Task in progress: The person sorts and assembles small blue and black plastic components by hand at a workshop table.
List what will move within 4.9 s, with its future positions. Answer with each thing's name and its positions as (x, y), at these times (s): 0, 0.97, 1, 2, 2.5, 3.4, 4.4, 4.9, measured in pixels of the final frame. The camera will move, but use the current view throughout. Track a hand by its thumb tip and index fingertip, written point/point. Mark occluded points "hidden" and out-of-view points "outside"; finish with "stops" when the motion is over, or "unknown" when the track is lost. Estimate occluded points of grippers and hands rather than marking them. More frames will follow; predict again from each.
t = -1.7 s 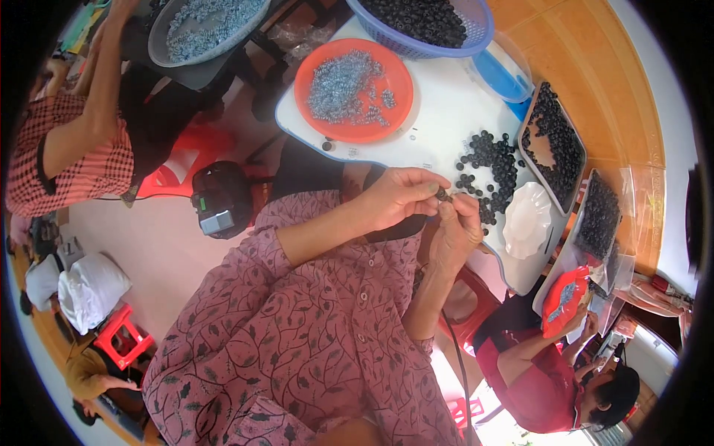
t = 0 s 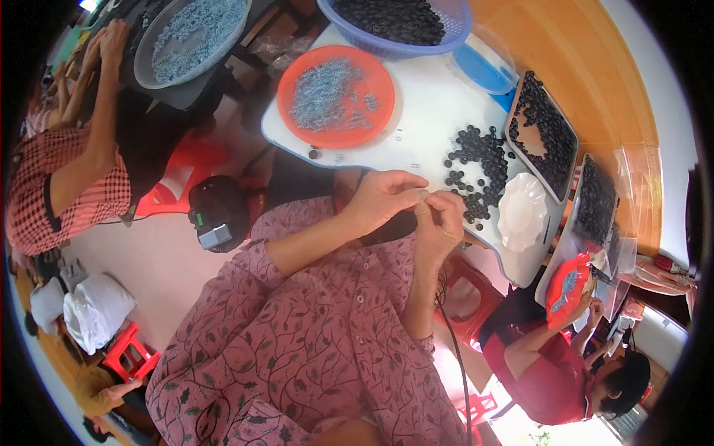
black round plastic cap: hidden (402, 167) (401, 166) (410, 197) hidden hidden hidden hidden
left hand: (420, 193)/(426, 184) (397, 160)/(411, 163) (396, 159)/(411, 162) (414, 187)/(414, 187) (395, 57)/(396, 53) (396, 141)/(397, 137) (420, 199)/(418, 204) (441, 183)/(441, 180)
right hand: (418, 197)/(428, 198) (423, 201)/(428, 192) (422, 200)/(427, 192) (416, 200)/(421, 198) (379, 216)/(379, 211) (376, 212)/(378, 208) (421, 210)/(425, 200) (435, 211)/(437, 207)

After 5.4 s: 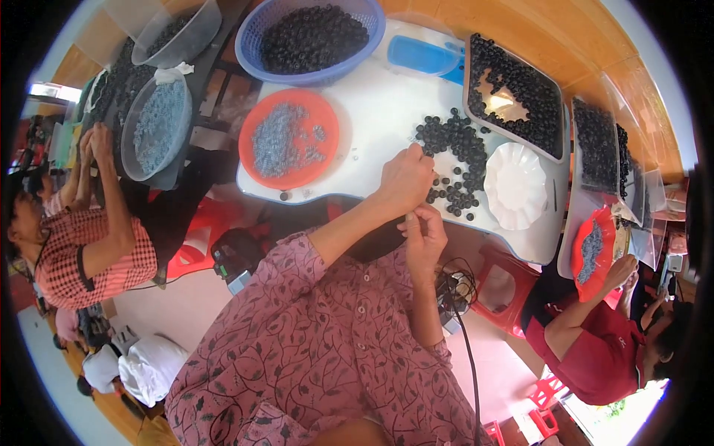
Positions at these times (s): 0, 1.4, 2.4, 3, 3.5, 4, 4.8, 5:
black round plastic cap: hidden (405, 177) (397, 195) (403, 200) (400, 208) (397, 206) stops
left hand: (432, 174)/(425, 171) (395, 172)/(407, 169) (388, 195)/(397, 185) (393, 197)/(404, 190) (394, 206)/(403, 200) (389, 204)/(398, 198) stops
right hand: (411, 214)/(414, 207) (420, 210)/(423, 205) (415, 205)/(418, 199) (407, 208)/(412, 202) (400, 212)/(406, 208) (401, 208)/(403, 204) (455, 167)/(450, 144) (456, 175)/(447, 148)

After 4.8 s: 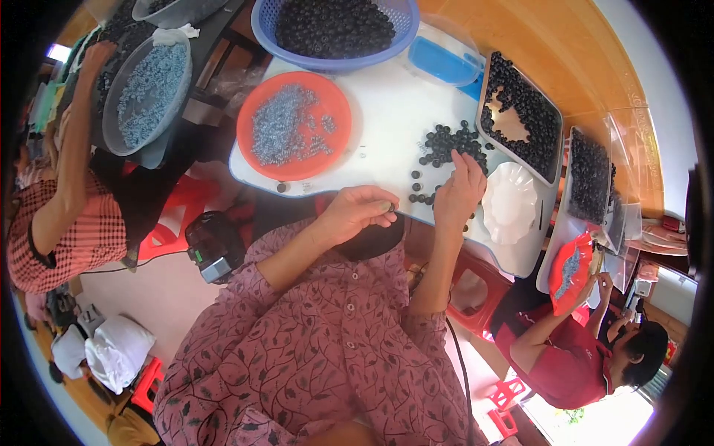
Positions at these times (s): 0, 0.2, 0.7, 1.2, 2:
right hand: (457, 177)/(456, 155) (455, 185)/(452, 159) (463, 192)/(462, 181) (461, 177)/(460, 171) (432, 194)/(432, 187)

